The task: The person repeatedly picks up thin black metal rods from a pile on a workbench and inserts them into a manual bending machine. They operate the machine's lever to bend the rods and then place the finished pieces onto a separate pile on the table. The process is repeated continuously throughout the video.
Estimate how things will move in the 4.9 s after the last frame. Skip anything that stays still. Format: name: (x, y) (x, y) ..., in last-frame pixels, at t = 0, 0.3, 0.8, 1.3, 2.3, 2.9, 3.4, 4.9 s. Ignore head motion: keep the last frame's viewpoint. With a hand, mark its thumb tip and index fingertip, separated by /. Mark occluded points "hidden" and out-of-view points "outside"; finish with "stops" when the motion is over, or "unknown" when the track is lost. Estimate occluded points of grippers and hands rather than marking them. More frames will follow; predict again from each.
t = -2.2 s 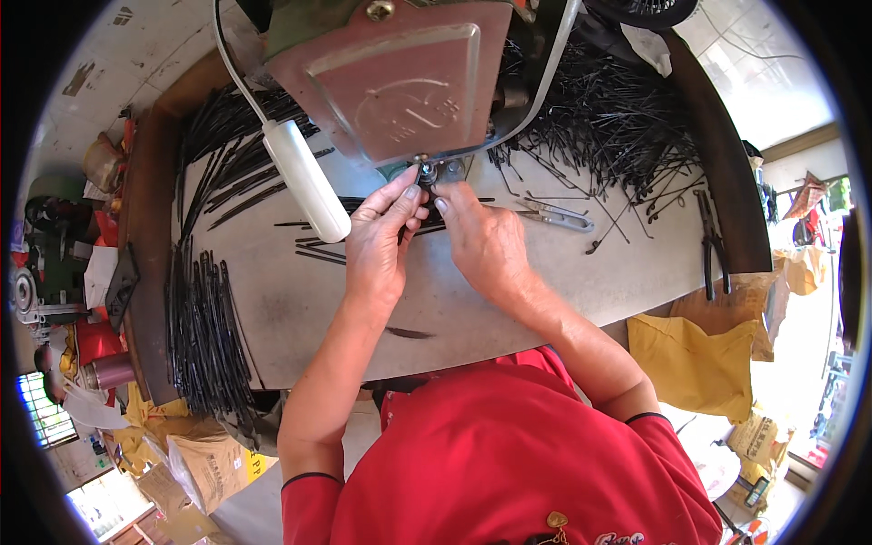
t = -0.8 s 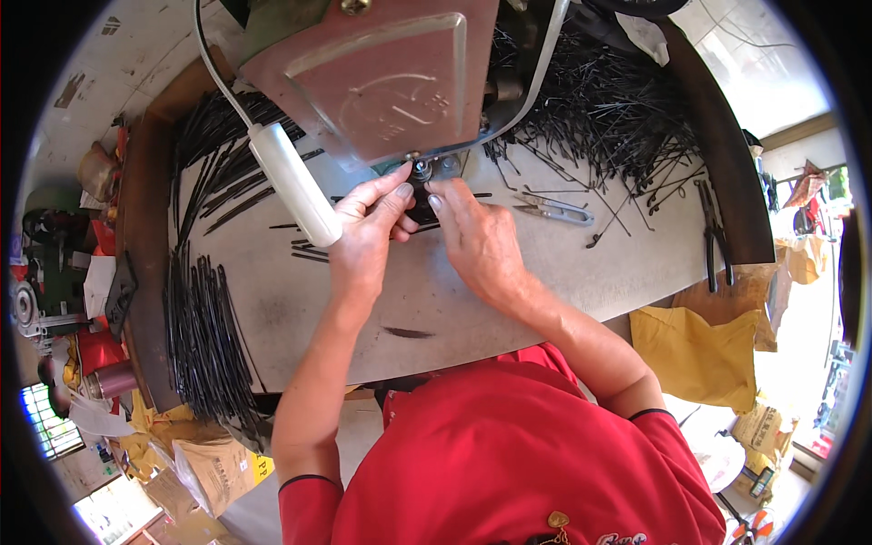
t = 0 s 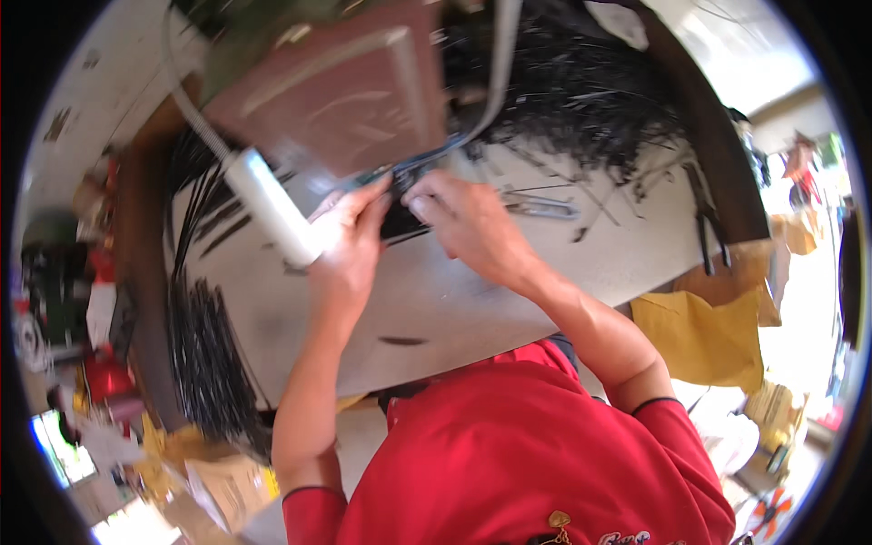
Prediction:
left hand: (377, 204)/(378, 186) (349, 203)/(349, 188) (365, 260)/(371, 253) (426, 380)/(431, 370) (500, 352)/(505, 335) (428, 414)/(434, 399) (426, 406)/(432, 396) (252, 219)/(250, 212)
right hand: (416, 208)/(416, 203) (390, 208)/(394, 207) (406, 291)/(416, 281) (494, 375)/(488, 364) (496, 381)/(494, 369) (553, 394)/(551, 382) (548, 390)/(543, 379) (450, 301)/(439, 277)

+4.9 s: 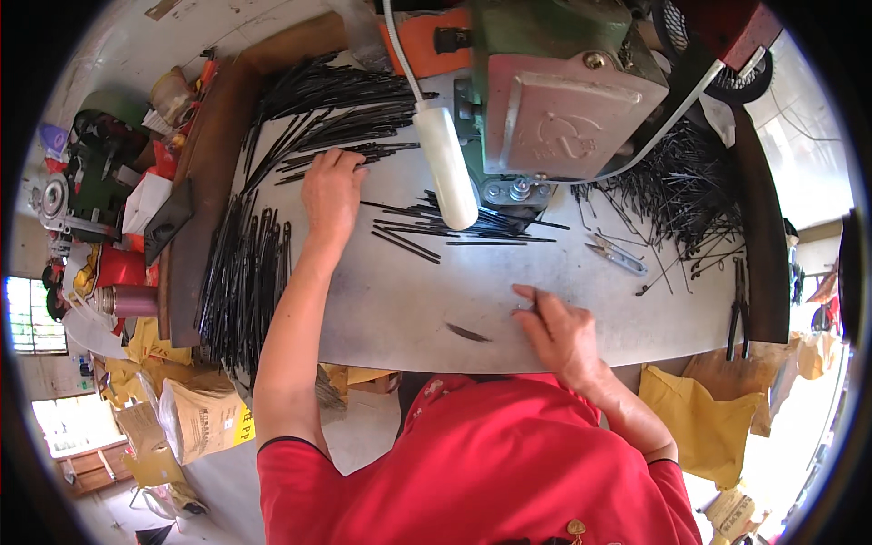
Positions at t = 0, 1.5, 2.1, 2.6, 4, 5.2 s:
short black metal strut: hidden (539, 278) (528, 242) (529, 243) (539, 240) (545, 242)
long black metal rib: (341, 163) (483, 272) (480, 257) (479, 255) (471, 260) (500, 273)
left hand: (358, 168)/(358, 161) (512, 228)/(498, 196) (503, 201)/(501, 182) (504, 200)/(505, 184) (500, 208)/(491, 191) (494, 274)/(499, 262)
right hand: (527, 309)/(525, 285) (535, 256)/(529, 263) (534, 212)/(521, 214) (532, 213)/(521, 215) (530, 207)/(521, 216) (539, 248)/(531, 243)

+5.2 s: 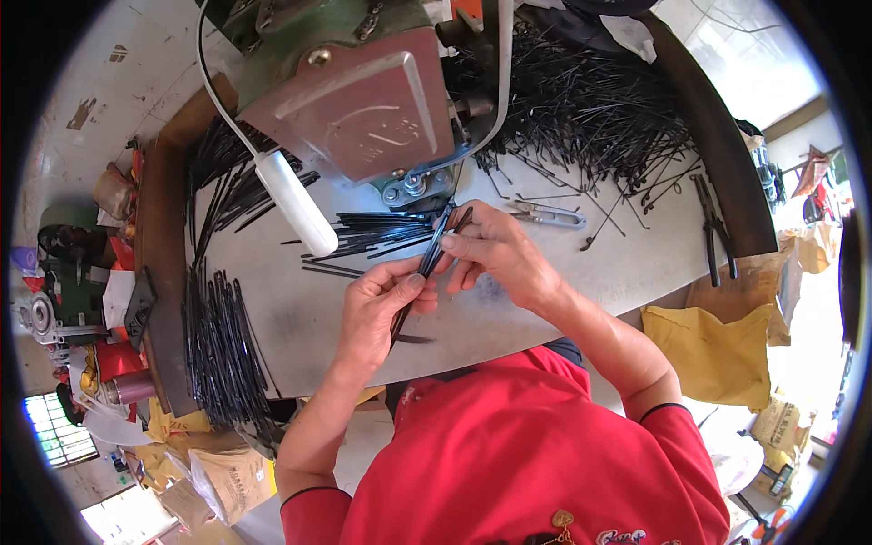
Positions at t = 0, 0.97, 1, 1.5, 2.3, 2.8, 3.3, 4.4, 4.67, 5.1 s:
short black metal strut: (456, 229) (462, 226) (468, 218) (455, 176) (462, 176) (444, 169) hidden hidden hidden hidden
long black metal rib: (422, 272) (429, 259) (427, 248) (397, 190) (397, 185) (401, 172) (365, 273) (400, 265) stops
thin black rod with end tip: (604, 221) (604, 221) (604, 221) (604, 221) (604, 221) (604, 221) (604, 229) (465, 274) (464, 274) (473, 271)
left hand: (417, 276)/(423, 261) (428, 276)/(429, 258) (412, 265)/(412, 248) (362, 199)/(353, 193) (373, 194)/(363, 191) (349, 186)/(346, 177) (341, 205)/(348, 202) (408, 192)/(407, 184) stops
right hand: (448, 237)/(446, 233) (460, 225)/(457, 230) (468, 211)/(463, 217) (482, 167)/(463, 173) (486, 157)/(467, 172) (487, 154)/(474, 163) (623, 243)/(608, 230) (427, 191)/(425, 199) stops

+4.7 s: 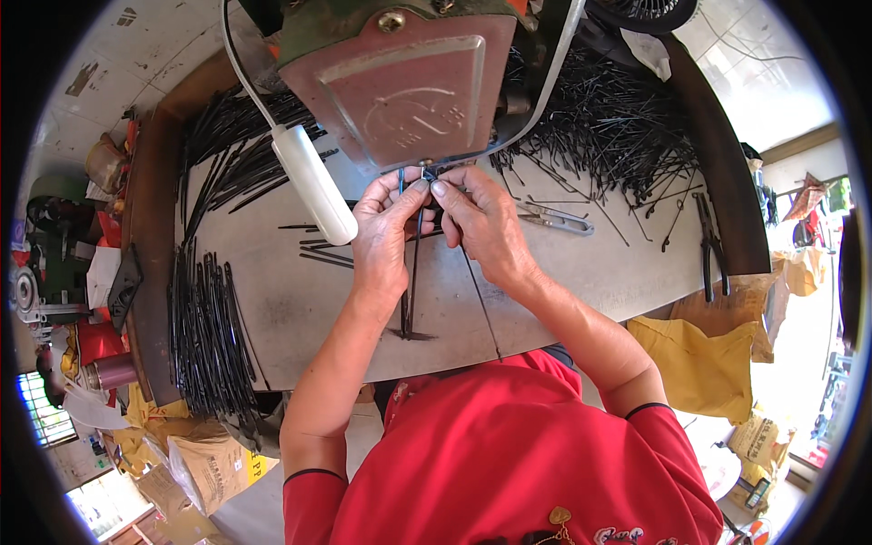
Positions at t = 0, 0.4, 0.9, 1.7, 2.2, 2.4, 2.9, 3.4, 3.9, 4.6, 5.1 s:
long black metal rib: (407, 259) (410, 259) (426, 270) (449, 259) (445, 253) (445, 251) (448, 254) (440, 258) (400, 282) (403, 295) (292, 312)
thin black rod with end tip: (471, 272) (481, 270) (486, 276) (504, 264) (489, 262) (480, 263) (482, 263) (485, 266) (460, 277) (424, 294) hidden
left hand: (421, 182)/(418, 175) (423, 182)/(420, 177) (430, 201)/(425, 204) (437, 188)/(425, 194) (430, 183)/(422, 187) (430, 183)/(421, 190) (430, 184)/(420, 190) (431, 184)/(418, 194) (394, 199)/(385, 195) (382, 231)/(372, 227) (286, 275)/(276, 263)
right hand: (444, 188)/(440, 197) (444, 184)/(438, 193) (452, 194)/(446, 205) (457, 192)/(443, 197) (453, 188)/(437, 190) (455, 193)/(438, 194) (457, 194)/(442, 197) (449, 193)/(441, 204) (448, 224)/(439, 221) (424, 320)/(440, 312) (491, 268)/(485, 260)

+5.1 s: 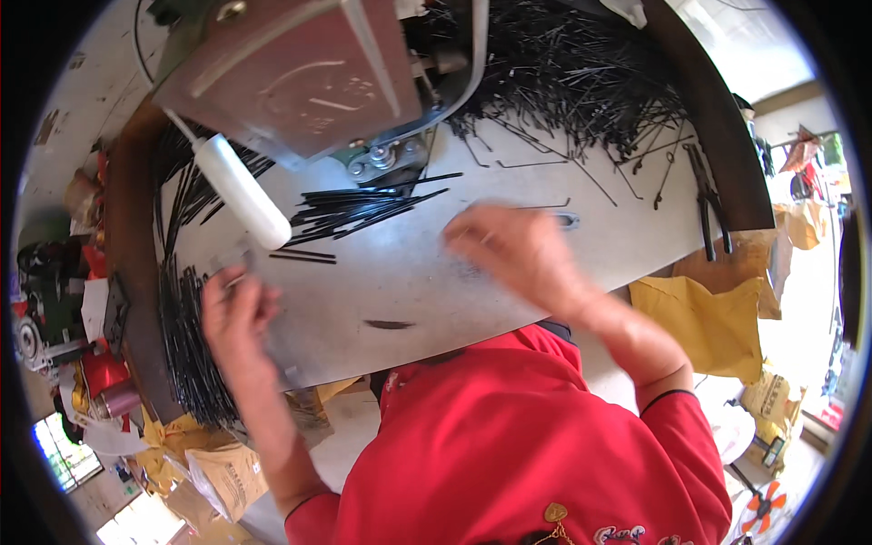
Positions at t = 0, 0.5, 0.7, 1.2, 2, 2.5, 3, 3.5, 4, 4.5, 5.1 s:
short black metal strut: (301, 259) (304, 260) (310, 265) (344, 241) (372, 199) (370, 201) (385, 201) (403, 202) (449, 310) (440, 219) (411, 213)
thin hooked black wire: (531, 163) (531, 159) (497, 198) (468, 250) (403, 170) (408, 178) (412, 187) (418, 196) (417, 319) (426, 172) (408, 162)
long black metal rib: hidden hidden hidden hidden hidden hidden hidden hidden (234, 193) (323, 184) (373, 246)
silver thread snips: (559, 221) (559, 221) (553, 221) (539, 221) stops
left hand: (254, 281)/(245, 269) (303, 277)/(300, 262) (313, 271)/(308, 264) (335, 238)/(341, 221) (370, 172)/(372, 154) (372, 179)/(372, 157) (364, 178)/(371, 160) (387, 202)/(390, 196) (267, 185)/(262, 173) (336, 168)/(333, 157) (372, 170)/(372, 154)
right hand: (459, 246)/(453, 238) (552, 158)/(547, 151) (497, 210)/(492, 200) (501, 255)/(486, 244) (419, 190)/(413, 170) (426, 190)/(415, 166) (416, 180)/(415, 169) (446, 202)/(432, 182) (452, 306)/(418, 300) (423, 184)/(412, 187) (400, 170)/(395, 171)

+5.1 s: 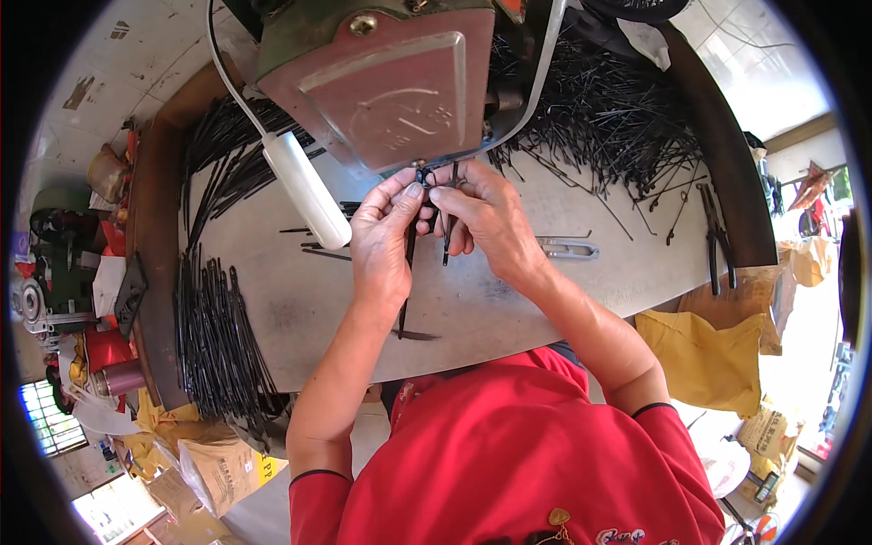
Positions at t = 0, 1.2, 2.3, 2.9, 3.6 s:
short black metal strut: (448, 232) (445, 228) (457, 226) (428, 207) (476, 168)
long black metal rib: (409, 259) (412, 257) (412, 261) (434, 272) (397, 181)
left hand: (416, 187)/(415, 173) (417, 190)/(417, 174) (419, 202)/(415, 190) (428, 244)/(424, 227) (370, 192)/(356, 186)
right hand: (444, 191)/(438, 191) (439, 191)/(436, 195) (440, 190)/(441, 198) (428, 205)/(426, 202) (501, 159)/(486, 159)

